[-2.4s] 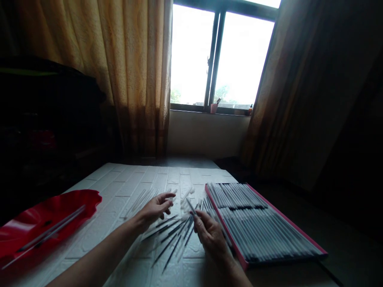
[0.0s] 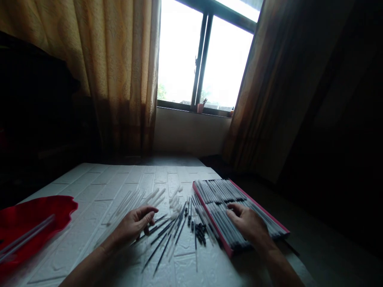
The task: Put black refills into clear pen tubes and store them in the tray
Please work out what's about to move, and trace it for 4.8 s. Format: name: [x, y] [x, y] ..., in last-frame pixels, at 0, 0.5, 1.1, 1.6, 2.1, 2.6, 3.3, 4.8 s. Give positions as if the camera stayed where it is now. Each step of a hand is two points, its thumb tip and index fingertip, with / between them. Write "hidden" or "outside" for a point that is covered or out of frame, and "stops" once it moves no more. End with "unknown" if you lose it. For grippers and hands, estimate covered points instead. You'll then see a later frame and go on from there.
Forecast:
clear pen tube: hidden hidden hidden hidden hidden [131, 211] [138, 203] [147, 204]
black pen refill: hidden hidden hidden hidden hidden hidden [158, 204] [166, 176]
left hand: [157, 213]/[157, 212] [144, 201]/[146, 200] [136, 195]/[138, 195] [137, 200]/[141, 199] [142, 217]/[145, 217] [134, 210]/[139, 207] [143, 198]/[147, 200] [150, 206]/[156, 204]
right hand: [225, 210]/[224, 209] [227, 213]/[225, 217] [200, 207]/[198, 210] [174, 226]/[169, 225] [179, 211]/[176, 212] [161, 205]/[155, 203] [155, 209]/[155, 209] [152, 192]/[154, 192]

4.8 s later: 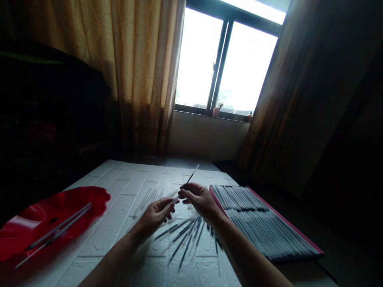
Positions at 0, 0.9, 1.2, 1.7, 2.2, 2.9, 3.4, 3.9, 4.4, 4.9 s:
clear pen tube: [172, 202] [173, 208] [175, 211] [180, 215] [180, 213] [181, 215] [181, 217] [180, 222] [180, 220] [181, 225]
small black pen end plug: hidden hidden [206, 212] [192, 213] [193, 213] [190, 214] [188, 216] [187, 221] stops
left hand: [176, 204]/[179, 203] [180, 209]/[180, 209] [182, 214]/[182, 212] [184, 218]/[186, 214] [183, 217]/[185, 213] [183, 219]/[186, 215] [183, 220]/[185, 217] [184, 226]/[187, 224] [182, 223]/[185, 221] [183, 227]/[188, 226]
right hand: [179, 191]/[179, 191] [211, 220]/[209, 223] [207, 216]/[204, 216] [195, 212]/[192, 208] [196, 213]/[192, 206] [191, 213]/[191, 212] [188, 216]/[188, 215] [188, 217]/[193, 229] [188, 220]/[186, 218] [189, 216]/[195, 233]

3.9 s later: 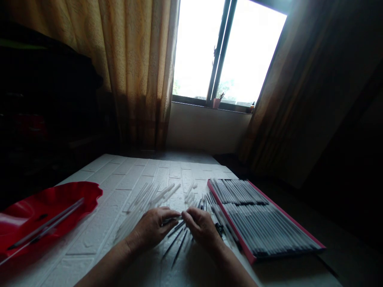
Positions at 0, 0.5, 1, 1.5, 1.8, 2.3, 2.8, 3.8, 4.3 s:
clear pen tube: [174, 218] [174, 216] [175, 221] [175, 217] [176, 221] [174, 217] [177, 221] [184, 206] [180, 211]
left hand: [178, 222]/[182, 220] [176, 219]/[180, 217] [178, 224]/[183, 222] [177, 220]/[181, 218] [179, 223]/[182, 224] [177, 219]/[180, 218] [179, 224]/[183, 223] [160, 213]/[163, 207] [158, 213]/[162, 211]
right hand: [183, 213]/[188, 225] [183, 216]/[181, 214] [184, 212]/[190, 229] [184, 216]/[182, 219] [182, 214]/[188, 230] [183, 217]/[182, 217] [182, 213]/[190, 228] [187, 211]/[184, 211] [187, 212]/[183, 217]

